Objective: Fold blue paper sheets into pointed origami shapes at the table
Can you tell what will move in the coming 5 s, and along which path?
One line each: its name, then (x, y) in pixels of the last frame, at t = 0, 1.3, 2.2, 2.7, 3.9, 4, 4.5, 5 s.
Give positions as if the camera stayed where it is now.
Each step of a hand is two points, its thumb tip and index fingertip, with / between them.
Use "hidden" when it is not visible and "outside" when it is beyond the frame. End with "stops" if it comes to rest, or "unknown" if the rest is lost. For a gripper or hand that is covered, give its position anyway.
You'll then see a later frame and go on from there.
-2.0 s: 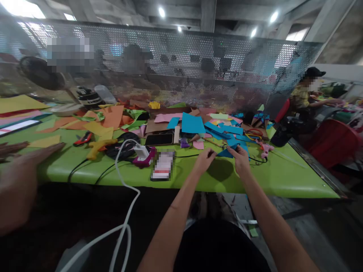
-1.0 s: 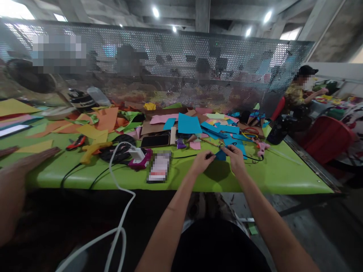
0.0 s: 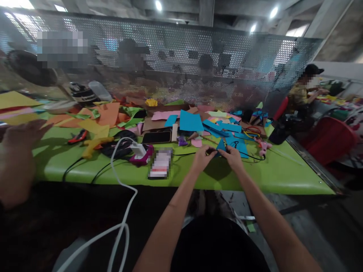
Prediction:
small blue folded origami piece: (221, 148) (214, 149) (215, 149) (199, 139) (194, 141) stops
large blue paper sheet: (191, 122) (191, 122) (191, 122) (191, 122) (188, 119) (187, 118) (203, 147) (212, 170)
left hand: (216, 151)/(215, 152) (212, 148)/(210, 149) (205, 143)/(203, 150) (186, 148)/(189, 153) (191, 151)/(194, 157) (191, 151)/(193, 157) (185, 159)/(180, 154) (215, 182)/(217, 173)
right hand: (217, 150)/(227, 155) (217, 152)/(220, 154) (220, 150)/(223, 151) (201, 138)/(201, 139) (202, 132)/(193, 126) (199, 130)/(193, 128) (228, 147)/(219, 148) (237, 168)/(229, 167)

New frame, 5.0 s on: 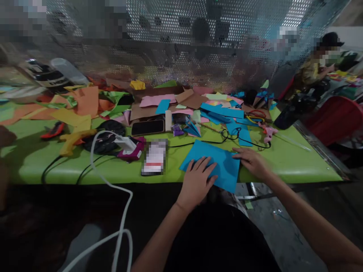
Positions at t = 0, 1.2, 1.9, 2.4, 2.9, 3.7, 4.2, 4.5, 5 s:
large blue paper sheet: (213, 164) (214, 152) (215, 147) stops
left hand: (216, 175)/(218, 165) (207, 162)/(204, 168) (207, 161)/(205, 166) (206, 159)/(204, 164) (205, 160)/(203, 164) (204, 161)/(203, 163) (203, 161)/(203, 163) (205, 161)/(209, 150) (204, 161)/(210, 153)
right hand: (240, 158)/(231, 158) (234, 161)/(232, 148) (233, 176)/(226, 163) stops

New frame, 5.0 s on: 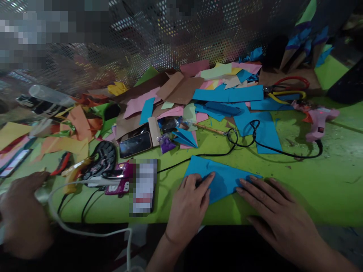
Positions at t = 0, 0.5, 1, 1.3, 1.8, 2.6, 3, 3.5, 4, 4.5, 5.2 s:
large blue paper sheet: (217, 178) (219, 177) (219, 177) (217, 177) (214, 177) (210, 181) (217, 196) (233, 201) (229, 201) (225, 199) (219, 185)
left hand: (206, 189)/(214, 173) (209, 187)/(220, 174) (217, 194)/(227, 175) (215, 193)/(227, 175) (218, 192)/(227, 175) (197, 230)/(199, 206) (210, 233)/(213, 209) (219, 237)/(220, 208) (214, 224)/(222, 202) (208, 225)/(216, 200) (204, 204)/(203, 209)
right hand: (252, 211)/(236, 191) (252, 210)/(236, 191) (252, 209)/(236, 191) (247, 218)/(229, 197) (260, 205)/(250, 182) (267, 212)/(255, 197) (250, 230)/(231, 221) (247, 222)/(236, 197) (256, 222)/(240, 192) (265, 216)/(246, 203) (252, 196)/(265, 204)

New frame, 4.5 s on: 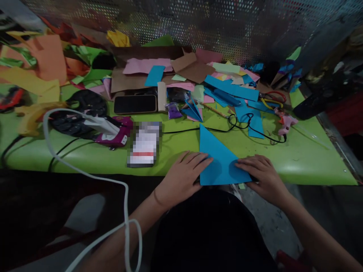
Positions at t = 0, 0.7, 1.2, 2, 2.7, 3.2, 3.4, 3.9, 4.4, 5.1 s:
large blue paper sheet: (219, 162) (217, 151) (218, 149) (218, 151) (215, 150) (216, 149) (217, 150) (219, 151) (218, 152) (221, 154)
left hand: (203, 180)/(214, 161) (204, 163)/(201, 168) (204, 155)/(201, 161) (212, 166)/(218, 156) (231, 186)/(233, 164) (230, 186)/(230, 163) (227, 184)/(230, 163) (210, 182)/(213, 164) (224, 176)/(226, 158) (221, 168)/(225, 148)
right hand: (245, 176)/(235, 166) (240, 160)/(247, 167) (237, 157)/(247, 164) (238, 154)/(246, 161) (237, 154)/(243, 158) (248, 159)/(245, 149) (236, 177)/(230, 164) (241, 174)/(236, 162) (240, 162)/(236, 153) (227, 102)/(225, 94)

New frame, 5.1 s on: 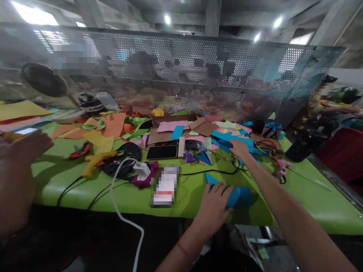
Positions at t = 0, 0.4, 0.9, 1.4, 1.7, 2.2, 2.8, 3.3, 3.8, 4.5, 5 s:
blue utility knife: (226, 144) (237, 141) (274, 198) (275, 202) (277, 204) (276, 204) (276, 207) (274, 213) (269, 216) (268, 218) (259, 218)
left hand: (233, 209)/(234, 187) (231, 207)/(233, 190) (232, 218)/(235, 215) (230, 201)/(227, 204) (227, 195)/(224, 196) (226, 197)/(234, 194) (246, 220)/(247, 198) (248, 219)/(247, 199) (253, 216)/(250, 195) (240, 213)/(241, 195) (245, 212)/(242, 192)
right hand: (231, 148)/(228, 141) (239, 146)/(237, 138) (279, 204)/(271, 192) (282, 208)/(269, 195) (284, 208)/(269, 196) (283, 208)/(268, 196) (284, 211)/(269, 198) (282, 219)/(267, 204) (278, 224)/(264, 207) (276, 225)/(263, 208) (268, 227)/(255, 210)

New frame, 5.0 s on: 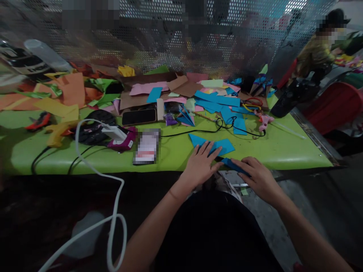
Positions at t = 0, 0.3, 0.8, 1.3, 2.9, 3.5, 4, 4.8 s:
large blue paper sheet: (210, 147) (210, 149) (211, 149) (210, 149) (193, 136) (203, 147) (205, 156) (207, 155)
blue utility knife: (233, 165) (232, 166) (226, 169) (231, 163) (231, 91) hidden hidden hidden
left hand: (221, 162)/(221, 148) (204, 155)/(210, 147) (204, 156)/(211, 148) (203, 156)/(210, 147) (186, 130)/(184, 135) (194, 138)/(194, 143) (196, 152)/(202, 148) (193, 151)/(198, 149)
right hand: (240, 171)/(231, 160) (241, 171)/(231, 161) (233, 174)/(224, 164) (236, 168)/(226, 157) (222, 92)/(225, 88) (209, 131)/(212, 133) (212, 153)/(207, 143) (219, 158)/(219, 137)

